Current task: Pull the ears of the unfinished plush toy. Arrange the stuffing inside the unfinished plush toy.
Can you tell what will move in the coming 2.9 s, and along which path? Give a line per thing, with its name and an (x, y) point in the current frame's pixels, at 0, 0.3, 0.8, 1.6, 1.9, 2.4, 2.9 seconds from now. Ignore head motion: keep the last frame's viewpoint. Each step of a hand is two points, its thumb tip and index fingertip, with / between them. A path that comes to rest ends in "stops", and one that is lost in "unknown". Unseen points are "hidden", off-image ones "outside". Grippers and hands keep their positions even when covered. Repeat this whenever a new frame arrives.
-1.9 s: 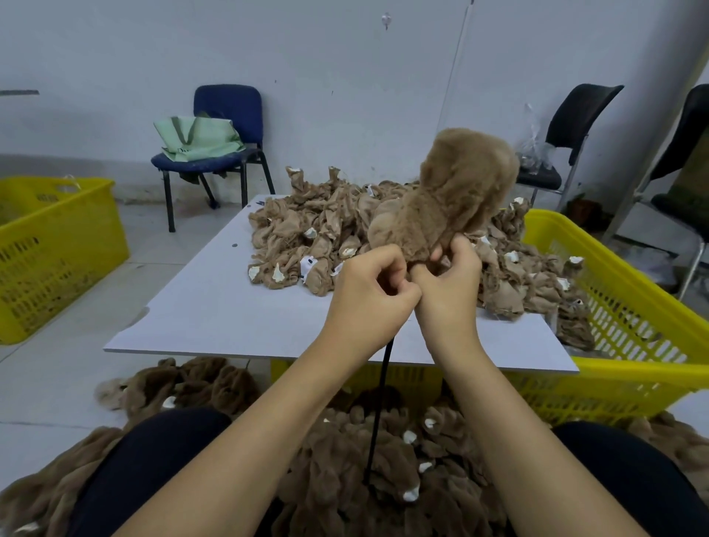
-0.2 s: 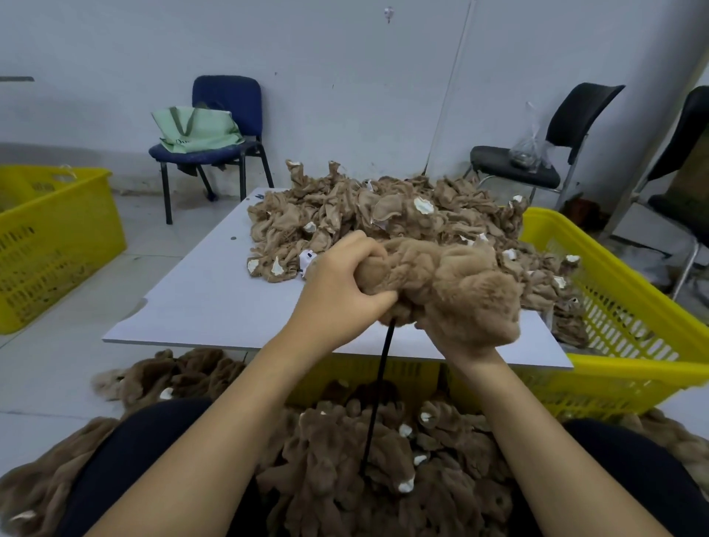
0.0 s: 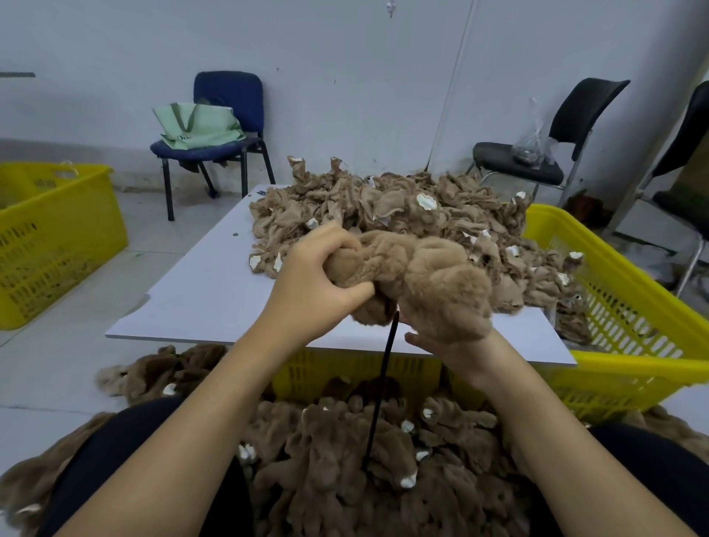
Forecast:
brown unstuffed plush toy: (412, 279) (401, 282) (427, 272) (441, 284) (428, 297) (399, 318) (390, 315)
left hand: (366, 280)/(358, 267) (358, 287)/(341, 284) (384, 312)/(389, 256) (385, 295)/(387, 302) (372, 305)/(379, 314) (392, 343)/(388, 360) (383, 329)/(376, 308)
right hand: (419, 293)/(408, 284) (391, 305)/(403, 277) (425, 287)/(424, 271) (440, 305)/(436, 275) (421, 319)/(410, 297) (478, 299)/(488, 272) (366, 317)/(372, 300)

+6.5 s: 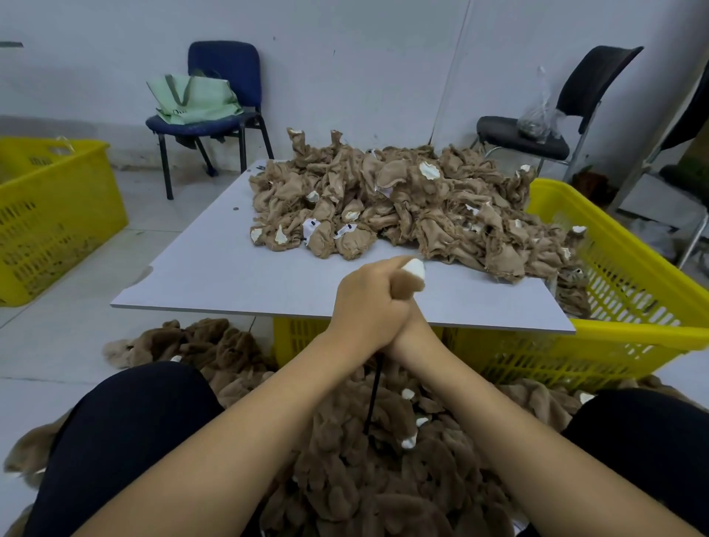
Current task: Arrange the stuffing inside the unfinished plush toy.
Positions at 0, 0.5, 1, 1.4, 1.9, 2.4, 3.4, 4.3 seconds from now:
brown unstuffed plush toy: (401, 288) (378, 308) (423, 273) (401, 289) (398, 288) (385, 279) (400, 272) (396, 300)
left hand: (403, 284)/(418, 270) (413, 323)/(384, 308) (416, 276)/(416, 258) (405, 303)/(391, 292) (401, 297)/(402, 298) (401, 286)/(402, 289) (397, 297)/(392, 292) (422, 301)/(405, 325)
right hand: (376, 324)/(366, 325) (357, 330)/(354, 314) (392, 289)/(374, 291) (390, 320)/(378, 305) (364, 289)/(380, 276) (357, 274)/(367, 269) (366, 262)/(374, 281) (363, 313)/(355, 296)

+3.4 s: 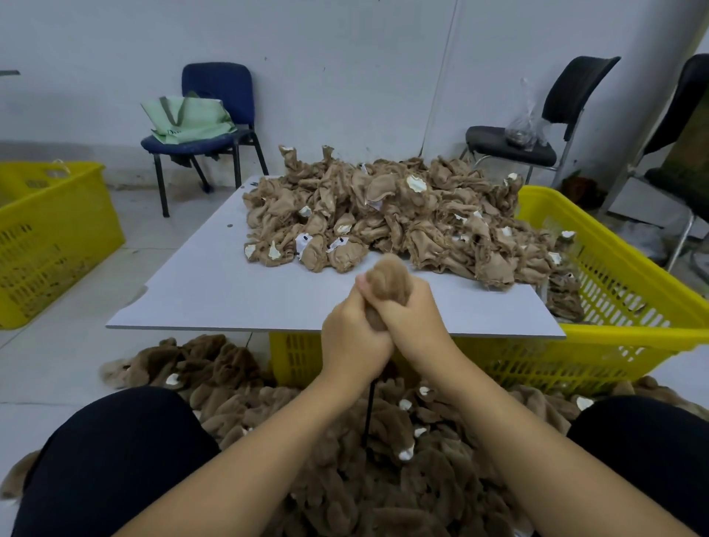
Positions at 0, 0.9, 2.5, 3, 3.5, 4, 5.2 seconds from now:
brown unstuffed plush toy: (387, 286) (384, 313) (380, 297) (383, 300) (359, 365) (378, 298) (382, 309)
left hand: (385, 309)/(381, 305) (410, 313)/(394, 337) (406, 312)/(391, 313) (407, 277)/(404, 295) (403, 258)/(398, 298) (409, 297)/(382, 308) (409, 303)/(385, 311)
right hand: (353, 278)/(361, 296) (353, 327)/(343, 310) (376, 333)/(368, 324) unknown

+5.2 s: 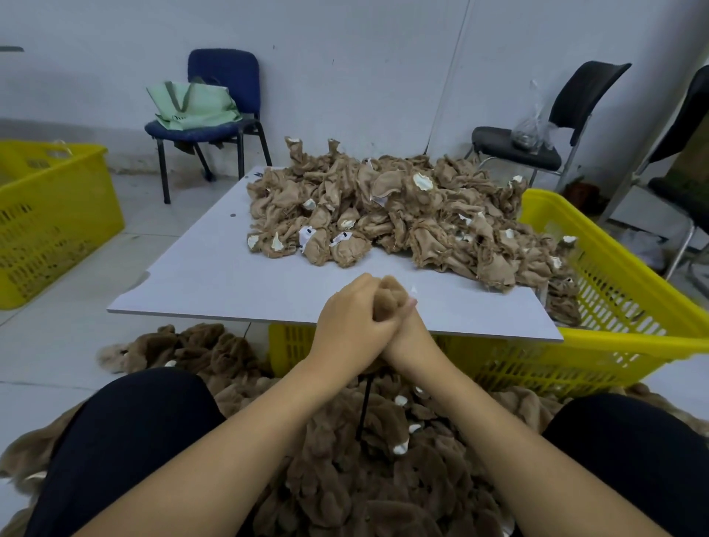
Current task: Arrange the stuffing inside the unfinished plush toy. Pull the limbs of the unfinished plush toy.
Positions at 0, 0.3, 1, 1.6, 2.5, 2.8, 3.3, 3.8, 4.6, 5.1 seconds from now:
brown unstuffed plush toy: (385, 304) (382, 294) (388, 291) (391, 307) (379, 305) (395, 299) (399, 297) (382, 303) (384, 293) (375, 313)
left hand: (413, 300)/(388, 307) (391, 288)/(379, 303) (396, 294)/(388, 312) (403, 303)/(394, 316) (408, 324)/(389, 305) (389, 298)/(385, 296) (403, 281)/(379, 293) (398, 255)/(381, 294) (373, 269)/(370, 287) (374, 272)/(361, 296)
right hand: (361, 308)/(362, 312) (352, 322)/(357, 306) (372, 311)/(364, 323) (385, 316)/(372, 327) (350, 319)/(348, 315) (398, 268)/(380, 275) (417, 253)/(391, 275) (398, 262)/(391, 268) (366, 307)/(391, 248) (384, 304)/(372, 296)

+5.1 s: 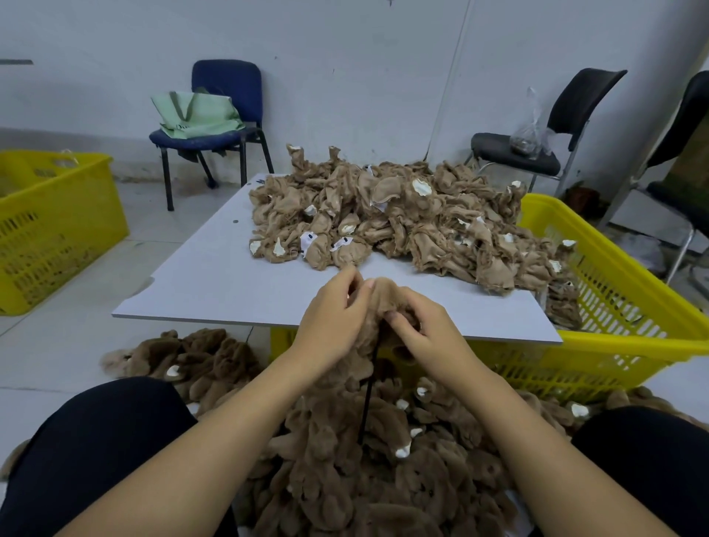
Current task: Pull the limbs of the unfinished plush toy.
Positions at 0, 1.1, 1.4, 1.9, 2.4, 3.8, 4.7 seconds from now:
brown unstuffed plush toy: (374, 316) (407, 273) (389, 300) (389, 299) (387, 321) stops
left hand: (373, 275)/(361, 298) (403, 286)/(424, 284) (389, 317)/(377, 291) (376, 300)/(369, 298) (389, 295)/(386, 300) (384, 303)/(382, 314) (372, 308)/(387, 265)
right hand: (384, 307)/(371, 299) (403, 321)/(413, 292) (374, 339)/(381, 312) (375, 295)/(381, 287) (397, 297)/(380, 303) (388, 317)/(383, 329) (396, 309)/(376, 267)

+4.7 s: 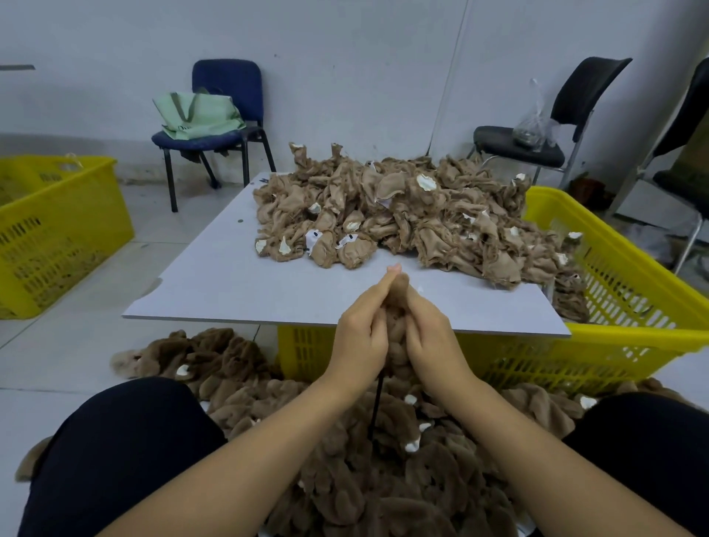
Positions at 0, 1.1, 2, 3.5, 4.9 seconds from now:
brown unstuffed plush toy: (395, 319) (402, 304) (384, 344) (402, 327) (395, 294)
left hand: (380, 304)/(395, 261) (385, 287)/(404, 248) (403, 269)/(392, 298) (392, 279)/(401, 274) (408, 266)/(415, 282)
right hand: (405, 305)/(384, 263) (409, 292)/(385, 264) (389, 308)/(391, 325) (413, 279)/(403, 272) (391, 278)/(395, 262)

